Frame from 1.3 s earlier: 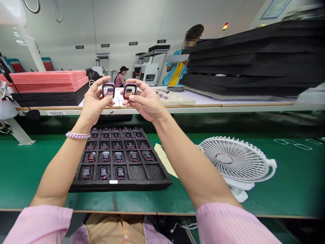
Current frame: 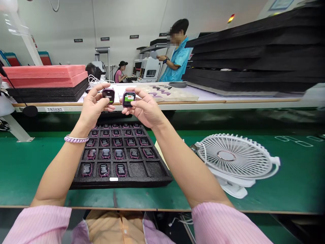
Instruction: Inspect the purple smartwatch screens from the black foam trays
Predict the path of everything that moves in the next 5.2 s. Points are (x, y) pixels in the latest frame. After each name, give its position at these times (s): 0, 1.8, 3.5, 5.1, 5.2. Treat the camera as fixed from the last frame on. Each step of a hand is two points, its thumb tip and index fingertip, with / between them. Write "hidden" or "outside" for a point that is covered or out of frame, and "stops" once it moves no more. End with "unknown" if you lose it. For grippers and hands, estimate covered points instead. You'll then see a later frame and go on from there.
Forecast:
purple smartwatch: (108, 96) (98, 120) outside stops
purple smartwatch: (129, 99) (172, 128) (2, 203) stops
black foam tray with white sticker: (119, 153) (119, 153) (111, 162) (15, 169) (15, 169)
black foam tray of watches: hidden hidden (106, 119) (106, 148) (109, 149)
left hand: (110, 102)/(109, 86) (99, 120)/(97, 110) (49, 172)/(49, 170) (66, 161)/(69, 155) (73, 158)/(75, 154)
right hand: (129, 104)/(126, 91) (180, 125)/(172, 120) (141, 141)/(138, 141) (119, 124)/(120, 128) (122, 126)/(123, 130)

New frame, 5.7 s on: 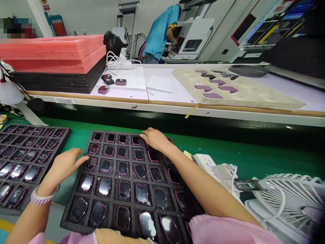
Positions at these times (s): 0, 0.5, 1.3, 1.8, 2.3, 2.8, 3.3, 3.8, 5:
purple smartwatch: (97, 137) (100, 134) (127, 133) stops
purple smartwatch: (111, 138) (109, 135) (138, 134) (143, 133) (143, 134) (143, 136) stops
left hand: (88, 153)/(83, 156) (100, 136)/(98, 133) (130, 137)/(130, 128) (131, 137)/(130, 128) (130, 135)/(128, 126) (129, 136)/(127, 128) (131, 135)/(128, 128) stops
right hand: (139, 134)/(140, 135) (108, 141)/(109, 137) (140, 135)/(133, 128) (146, 135)/(137, 126) (147, 136)/(140, 128) (147, 138)/(139, 131) stops

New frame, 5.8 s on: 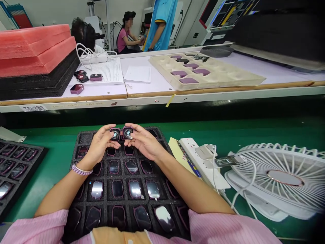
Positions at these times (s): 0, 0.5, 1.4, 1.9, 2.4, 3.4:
left hand: (116, 132)/(114, 126) (117, 137)/(114, 129) stops
right hand: (128, 135)/(125, 125) (126, 139)/(124, 128) (128, 141)/(125, 129) (127, 142)/(124, 129) (127, 136)/(126, 129) (127, 139)/(125, 129)

